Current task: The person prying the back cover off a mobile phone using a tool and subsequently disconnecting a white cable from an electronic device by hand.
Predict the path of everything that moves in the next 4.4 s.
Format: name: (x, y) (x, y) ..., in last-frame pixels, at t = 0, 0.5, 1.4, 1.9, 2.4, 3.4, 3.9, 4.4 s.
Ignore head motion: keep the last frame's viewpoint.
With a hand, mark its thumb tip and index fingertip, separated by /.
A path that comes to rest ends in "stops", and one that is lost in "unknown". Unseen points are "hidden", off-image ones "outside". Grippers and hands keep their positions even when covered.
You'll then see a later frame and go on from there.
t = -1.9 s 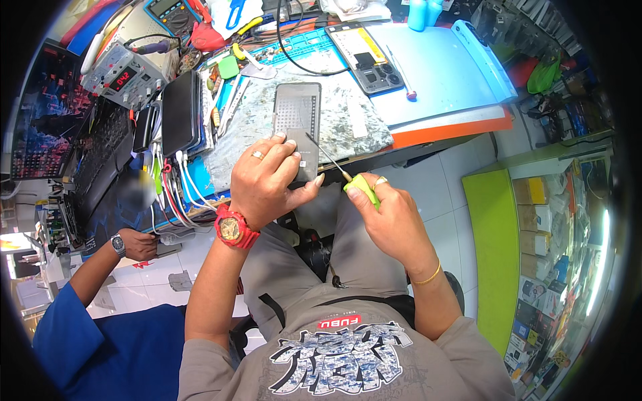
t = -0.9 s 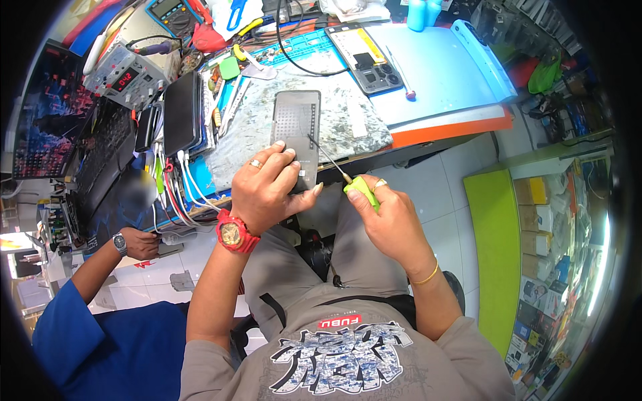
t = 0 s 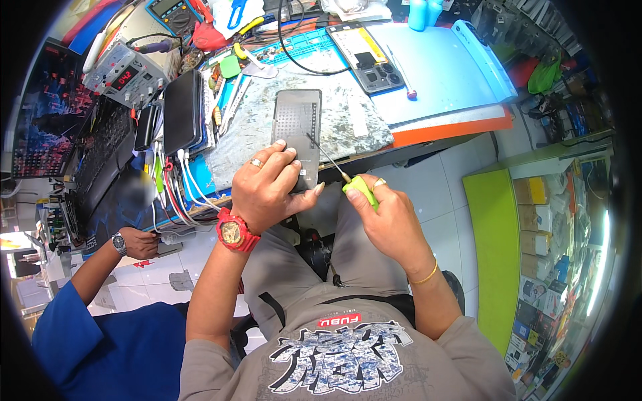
left hand: (312, 182)/(294, 166) (311, 185)/(293, 168) (313, 191)/(300, 163) (312, 192)/(302, 162) (293, 176)/(301, 165) (293, 181)/(302, 168) (294, 184)/(302, 171) (292, 188)/(302, 171)

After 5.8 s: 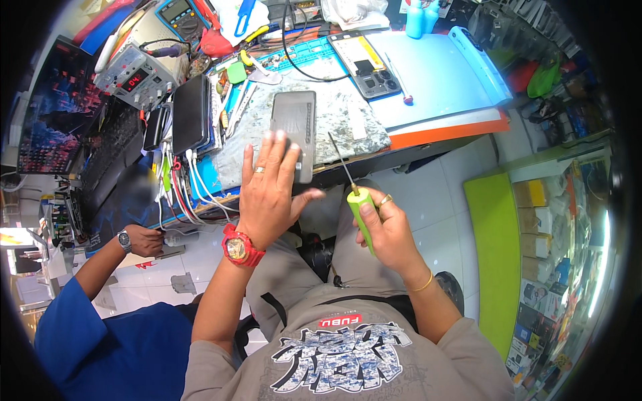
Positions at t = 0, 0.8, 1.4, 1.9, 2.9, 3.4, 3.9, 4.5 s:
green-handled rotary tool with metal rod: (359, 203) (310, 307) (346, 304) (321, 307) (355, 291) (348, 302) (398, 279) (398, 259)
left hand: (306, 182)/(293, 150) (240, 251)/(258, 261) (269, 247)/(305, 239) (235, 238)/(270, 256) (293, 226)/(311, 225) (259, 229)/(287, 235) (297, 215)/(296, 203) (324, 172)/(306, 141)
right hand: (360, 204)/(352, 194) (327, 303)/(296, 300) (368, 278)/(312, 314) (343, 291)/(293, 309) (373, 277)/(333, 285) (365, 282)/(321, 309) (419, 265)/(378, 270) (412, 250)/(383, 250)

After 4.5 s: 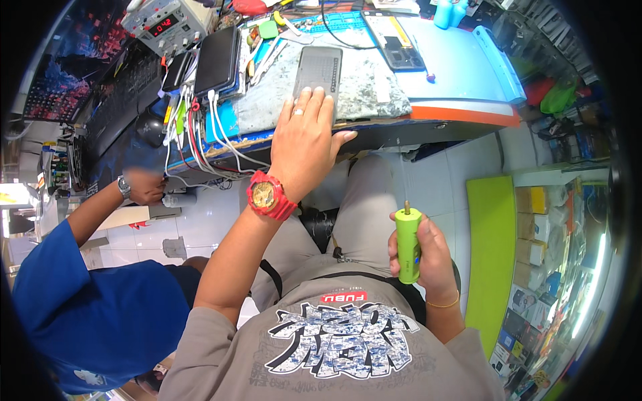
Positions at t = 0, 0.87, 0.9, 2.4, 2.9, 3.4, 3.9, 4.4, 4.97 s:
grey phone back cover: (317, 85) (321, 103) stops
green-handled rotary tool with metal rod: (407, 227) (357, 188) (357, 188) (358, 188) (358, 185) (359, 183) (356, 193) stops
left hand: (343, 131)/(329, 99) (328, 134)/(323, 111) (329, 134)/(323, 111) (332, 132)/(323, 115) stops
right hand: (423, 218)/(392, 217) (357, 181)/(350, 183) (356, 182)/(349, 183) (364, 176)/(350, 186) (364, 173)/(350, 185) (366, 172)/(352, 185) (362, 181)/(347, 194) (362, 178)/(347, 189) (363, 176)/(347, 186)

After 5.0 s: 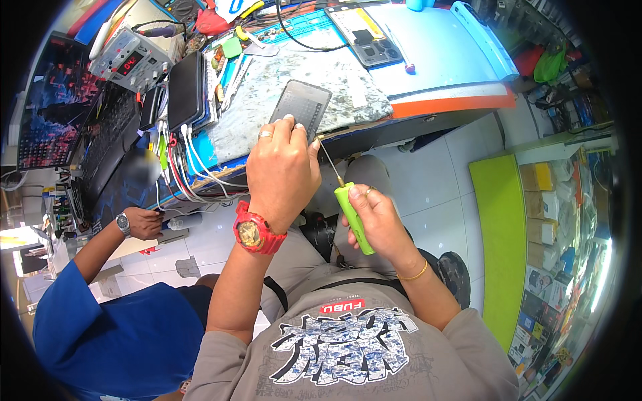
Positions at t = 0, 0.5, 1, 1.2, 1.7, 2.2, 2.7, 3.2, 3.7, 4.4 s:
green-handled rotary tool with metal rod: (346, 198) (345, 196) (345, 194) (345, 193) (346, 191) (345, 189) (347, 183) (344, 200) stops

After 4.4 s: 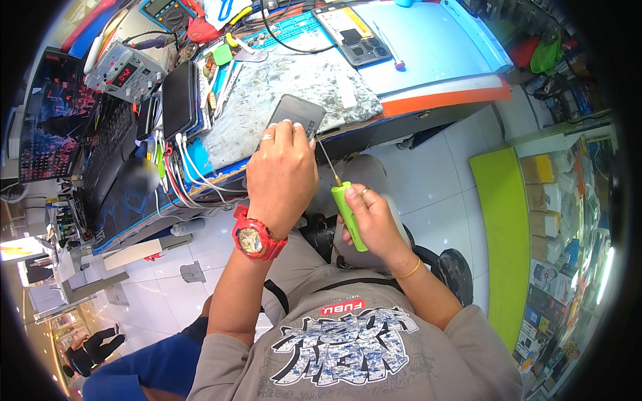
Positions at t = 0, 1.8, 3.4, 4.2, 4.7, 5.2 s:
grey phone back cover: (288, 131) hidden (289, 130) (288, 131) (288, 130) (270, 140)
green-handled rotary tool with metal rod: (343, 198) (342, 198) (342, 192) (343, 188) (348, 184) (339, 201)
right hand: (347, 187)/(334, 194) (347, 186)/(334, 193) (349, 180)/(335, 192) (351, 174)/(336, 190) (357, 168)/(343, 188) (342, 191)/(331, 198)

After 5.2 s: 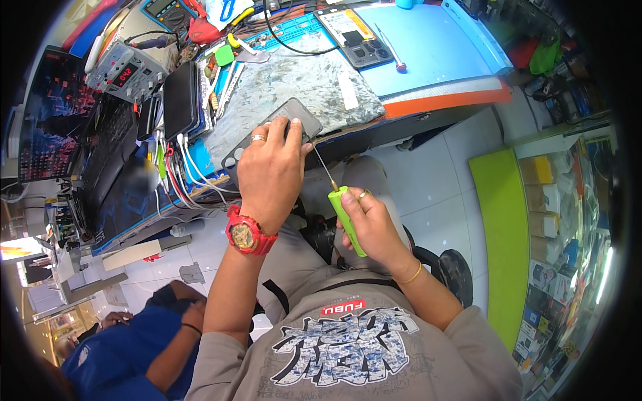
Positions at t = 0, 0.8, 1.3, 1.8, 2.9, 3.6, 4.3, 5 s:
right hand: (344, 192)/(333, 199) (348, 185)/(334, 196) (349, 182)/(335, 194) (351, 180)/(338, 195) (352, 185)/(340, 200) (357, 178)/(340, 202) (360, 177)/(338, 199) (364, 175)/(337, 195)

